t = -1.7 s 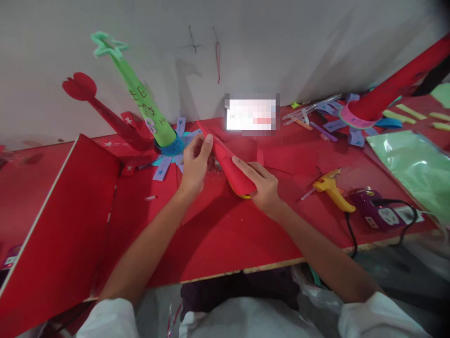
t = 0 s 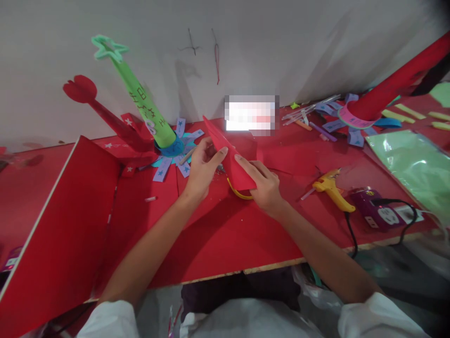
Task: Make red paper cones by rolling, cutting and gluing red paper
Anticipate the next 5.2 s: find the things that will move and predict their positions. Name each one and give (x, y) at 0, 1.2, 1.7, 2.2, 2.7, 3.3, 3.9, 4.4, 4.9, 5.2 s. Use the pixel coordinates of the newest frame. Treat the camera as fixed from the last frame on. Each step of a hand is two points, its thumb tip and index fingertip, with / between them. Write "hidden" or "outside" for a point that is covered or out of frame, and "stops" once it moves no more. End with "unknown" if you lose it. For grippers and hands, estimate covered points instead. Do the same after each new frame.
red paper cone: (233, 161) (238, 170) (241, 169) (228, 193) stops
left hand: (230, 146)/(222, 143) (243, 164)/(238, 159) (242, 162)/(241, 156) (222, 179)/(224, 177) (224, 187)/(225, 175) (224, 188)/(225, 177) (223, 186)/(221, 180) stops
right hand: (252, 175)/(236, 156) (243, 166)/(243, 160) (246, 164)/(245, 159) (226, 181)/(228, 178) (226, 183)/(226, 179) stops

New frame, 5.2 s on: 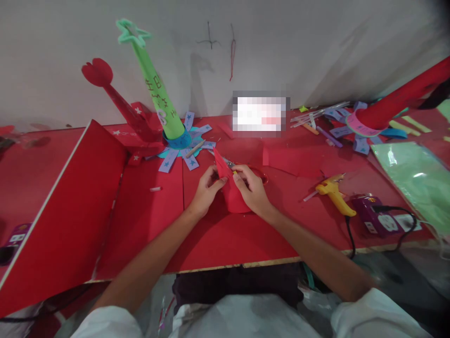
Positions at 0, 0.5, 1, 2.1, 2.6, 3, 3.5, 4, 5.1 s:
red paper cone: (230, 186) (224, 179) (219, 175) (234, 170) (235, 164) (244, 161) (236, 159) (235, 162) (223, 180)
left hand: (228, 178)/(226, 173) (220, 168)/(219, 165) (213, 166)/(209, 161) (227, 180)/(223, 163) (233, 179)/(229, 178) (235, 182)/(238, 182) (228, 177)/(230, 180) (228, 179)/(232, 179) (222, 170)/(221, 168)
right hand: (233, 176)/(230, 173) (226, 182)/(222, 164) (225, 186)/(220, 166) (244, 167)/(247, 149) (239, 169)/(243, 147) (245, 166)/(246, 156) (229, 178)/(231, 169) (228, 179)/(232, 175) (227, 182)/(224, 174)

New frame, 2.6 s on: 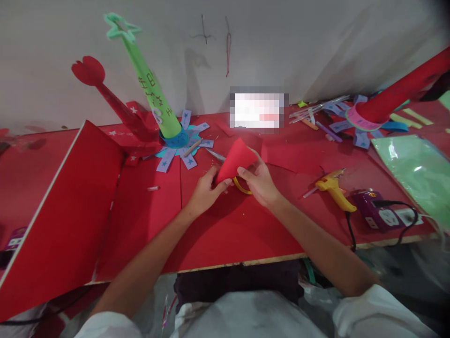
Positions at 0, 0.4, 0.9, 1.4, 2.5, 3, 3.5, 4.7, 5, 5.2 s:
red paper cone: (233, 162) (242, 159) (234, 158) (233, 161) (222, 178) (223, 187) stops
left hand: (232, 178)/(227, 177) (233, 181)/(237, 181) (226, 176)/(228, 178) (226, 178)/(230, 177) (219, 169)/(219, 166) (225, 173)/(223, 172) (223, 172)/(219, 179) (225, 173)/(222, 172) stops
right hand: (237, 167)/(241, 145) (243, 164)/(244, 154) (227, 176)/(229, 167) (226, 178)/(230, 174) (225, 180)/(222, 173) (231, 172)/(234, 174) (231, 171)/(236, 174) (232, 171)/(235, 175) stops

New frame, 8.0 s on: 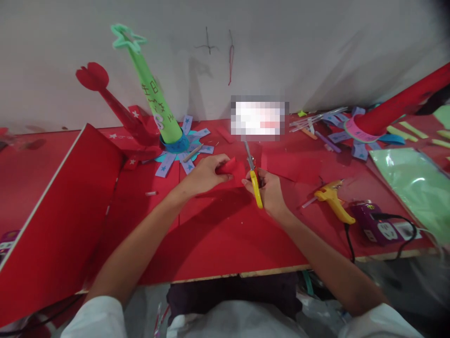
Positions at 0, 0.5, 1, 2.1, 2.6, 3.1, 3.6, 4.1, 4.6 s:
red paper cone: (225, 167) (223, 164) (205, 134) (202, 134) (201, 134) (201, 133) (200, 132) (204, 137) (205, 138)
scissors with yellow and red handles: (253, 174) (256, 173) hidden (241, 184) stops
left hand: (232, 177)/(230, 170) (232, 169)/(227, 170) (204, 135)/(198, 134) (202, 134)/(196, 134) (203, 134)/(195, 133) (202, 134)/(195, 133) (203, 133)/(196, 133) (206, 139)/(201, 141) (208, 138)/(203, 139)

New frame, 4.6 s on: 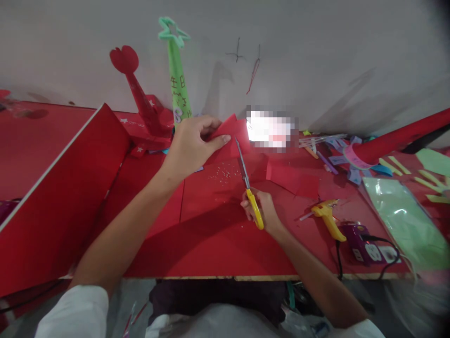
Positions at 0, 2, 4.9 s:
red paper cone: (226, 137) (231, 146) (234, 154)
left hand: (229, 139)/(224, 138) (236, 151)/(226, 148) (257, 162)/(243, 144)

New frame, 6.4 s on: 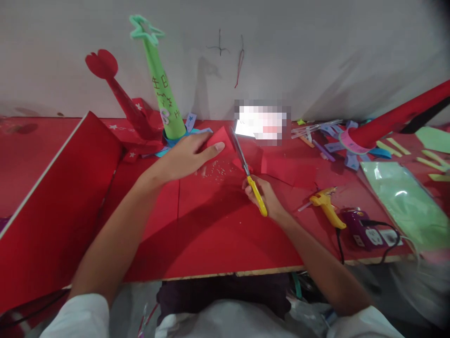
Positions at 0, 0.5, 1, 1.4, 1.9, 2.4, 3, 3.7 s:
left hand: (229, 145)/(209, 155) (227, 146)/(207, 158) (229, 147)/(207, 159) (229, 146)/(210, 161) (229, 147)/(211, 165) (226, 159)/(216, 143) (226, 162)/(218, 137) (222, 156)/(216, 134)

